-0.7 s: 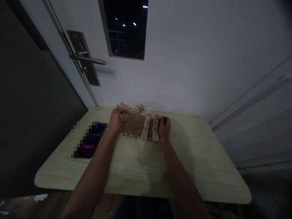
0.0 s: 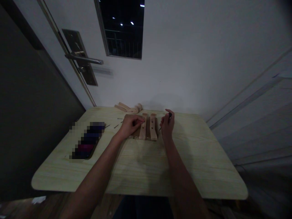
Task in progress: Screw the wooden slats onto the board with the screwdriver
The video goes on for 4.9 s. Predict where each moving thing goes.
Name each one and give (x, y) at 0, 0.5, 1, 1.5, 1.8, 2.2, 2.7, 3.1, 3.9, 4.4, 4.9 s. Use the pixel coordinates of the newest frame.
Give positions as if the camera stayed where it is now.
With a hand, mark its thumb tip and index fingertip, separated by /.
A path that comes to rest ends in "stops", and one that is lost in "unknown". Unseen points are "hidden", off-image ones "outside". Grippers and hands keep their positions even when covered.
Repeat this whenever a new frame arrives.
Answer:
black-handled screwdriver: (166, 120) (169, 120) (164, 120) (165, 117) (164, 117) (164, 117) (164, 117) (158, 120) (151, 115) (148, 113) (146, 114)
right hand: (168, 113)/(165, 111) (179, 113)/(165, 117) (156, 117)/(157, 117) (162, 114)/(159, 116) (162, 114)/(158, 116) (162, 114)/(158, 116) (161, 114)/(157, 116) (152, 119)/(152, 117) (146, 117)/(147, 112) (143, 116)/(145, 106) (146, 111)/(141, 105)

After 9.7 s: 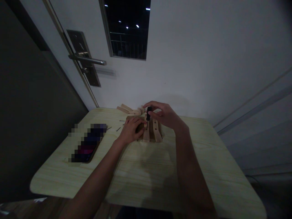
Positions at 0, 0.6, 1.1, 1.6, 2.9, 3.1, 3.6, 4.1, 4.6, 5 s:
right hand: (149, 114)/(144, 110) (147, 111)/(144, 111) (148, 111)/(143, 105) (150, 112)/(145, 106) (149, 113)/(144, 109) (148, 113)/(144, 110) (143, 114)/(145, 112) (149, 113)/(142, 107) stops

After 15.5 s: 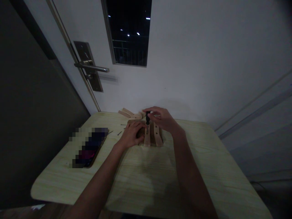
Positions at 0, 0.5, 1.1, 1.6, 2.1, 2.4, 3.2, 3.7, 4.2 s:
right hand: (148, 115)/(143, 113) (150, 115)/(143, 114) (151, 118)/(144, 115) (151, 116)/(145, 114) (151, 116)/(145, 115) (150, 116)/(145, 115) (149, 117)/(145, 113) (146, 119)/(154, 118) (150, 115)/(142, 115)

